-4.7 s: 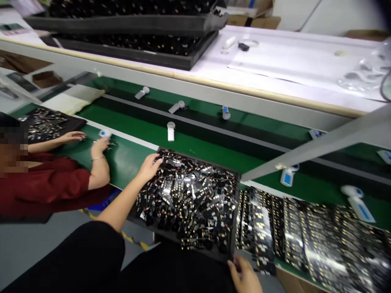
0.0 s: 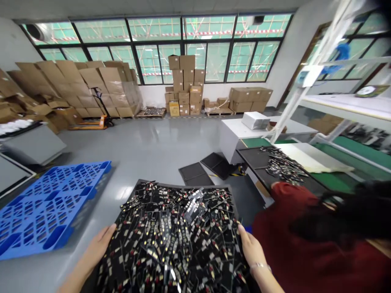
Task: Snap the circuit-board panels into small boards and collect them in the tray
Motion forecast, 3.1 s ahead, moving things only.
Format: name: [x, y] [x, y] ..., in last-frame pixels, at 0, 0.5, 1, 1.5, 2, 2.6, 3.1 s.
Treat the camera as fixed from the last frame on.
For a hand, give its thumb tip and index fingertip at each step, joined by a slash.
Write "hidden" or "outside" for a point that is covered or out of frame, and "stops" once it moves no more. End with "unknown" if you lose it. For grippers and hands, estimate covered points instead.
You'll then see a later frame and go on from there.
black tray of small circuit boards: [176, 244] [172, 151] [181, 122] [198, 114] [217, 116] [230, 121] [233, 122]
left hand: [117, 225]/[119, 228] [141, 143]/[142, 149] [166, 114]/[166, 118] [191, 105]/[190, 108] [215, 107]/[214, 110] [227, 113]/[226, 116] [230, 115]/[228, 117]
right hand: [240, 226]/[236, 236] [202, 141]/[202, 149] [203, 122]/[202, 127] [214, 117]/[213, 122] [228, 120]/[226, 124] [240, 128]/[237, 131] [245, 130]/[241, 133]

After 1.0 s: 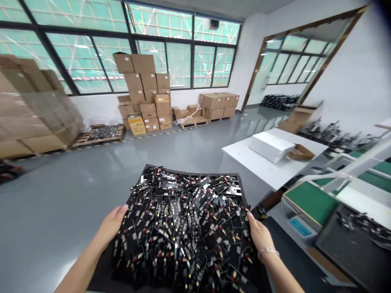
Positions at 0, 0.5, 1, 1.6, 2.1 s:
black tray of small circuit boards: [185, 228] [201, 162] [226, 152] [241, 153] [245, 154]
left hand: [127, 208]/[130, 212] [178, 142]/[177, 147] [213, 134]/[212, 138] [228, 138]/[227, 141] [231, 139]/[229, 143]
right hand: [249, 214]/[244, 225] [244, 173]/[240, 181] [259, 165]/[255, 172] [271, 169]/[266, 175] [276, 171]/[270, 175]

